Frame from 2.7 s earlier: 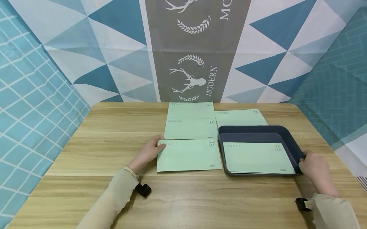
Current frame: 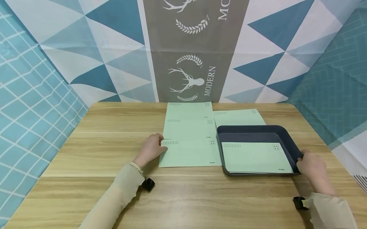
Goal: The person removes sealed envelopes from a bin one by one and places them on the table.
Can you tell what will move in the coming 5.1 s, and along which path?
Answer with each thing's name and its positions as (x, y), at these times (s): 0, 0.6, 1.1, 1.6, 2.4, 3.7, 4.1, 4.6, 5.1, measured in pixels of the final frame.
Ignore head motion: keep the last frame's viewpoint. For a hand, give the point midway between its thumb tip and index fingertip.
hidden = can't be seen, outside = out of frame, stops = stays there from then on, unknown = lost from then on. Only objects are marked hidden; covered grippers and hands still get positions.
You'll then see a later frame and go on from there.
left hand: (161, 144) (163, 145) (174, 142) (216, 143) (236, 154) (235, 157) (236, 156) (236, 151) (234, 144)

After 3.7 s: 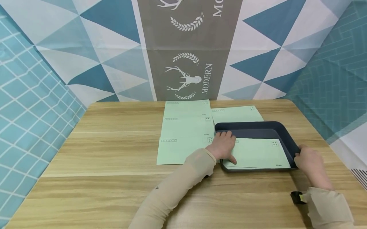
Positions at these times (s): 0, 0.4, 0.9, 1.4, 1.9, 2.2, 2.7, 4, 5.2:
light green envelope: (255, 153) (255, 152) (256, 151) (255, 151) (254, 148) (258, 147) (254, 132) (193, 156) (189, 182)
left hand: (233, 153) (234, 152) (234, 148) (231, 141) (228, 143) (228, 140) (217, 129) (166, 144) (162, 167)

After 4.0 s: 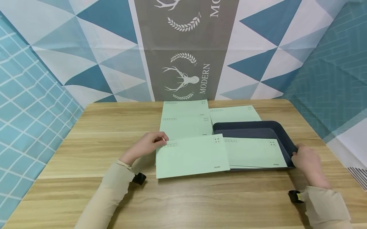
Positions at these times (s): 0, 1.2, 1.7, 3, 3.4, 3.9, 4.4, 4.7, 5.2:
light green envelope: (191, 156) (187, 182) (187, 179) (191, 185) stops
left hand: (164, 144) (160, 167) (160, 165) (223, 147) (226, 151) (228, 151) (228, 140) (227, 140) (228, 148)

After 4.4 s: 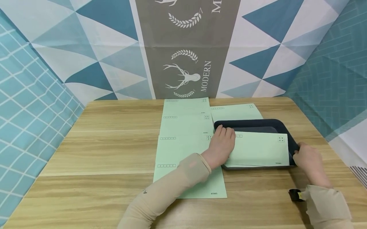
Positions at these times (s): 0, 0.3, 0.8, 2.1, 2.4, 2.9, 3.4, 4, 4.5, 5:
light green envelope: (256, 148) (255, 150) (258, 149) (179, 101) (161, 102) (146, 103) (138, 105) (138, 104) (139, 106) (140, 107)
left hand: (229, 138) (228, 138) (229, 146) (148, 95) (132, 95) (118, 100) (111, 100) (107, 98) (113, 108) (117, 111)

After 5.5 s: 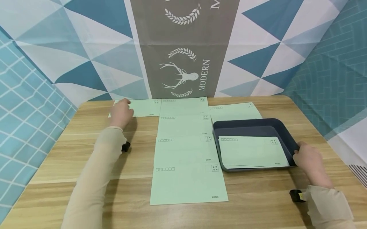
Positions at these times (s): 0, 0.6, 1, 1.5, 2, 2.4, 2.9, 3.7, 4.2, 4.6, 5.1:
light green envelope: (253, 151) (253, 151) (253, 151) (253, 150) (253, 151) (256, 150) (254, 149) (261, 153) (258, 141) (244, 131) (214, 116)
left hand: (125, 105) (196, 122) (226, 140) (230, 149) (232, 151) (233, 150) (229, 143) (225, 166) (222, 146) (206, 131) (173, 117)

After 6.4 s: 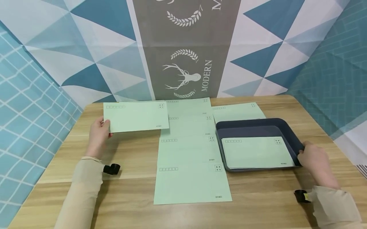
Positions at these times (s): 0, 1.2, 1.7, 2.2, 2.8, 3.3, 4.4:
light green envelope: (136, 116) (133, 127) stops
left hand: (103, 118) (102, 126) (99, 129) (100, 131) (102, 131) (103, 129) (218, 141)

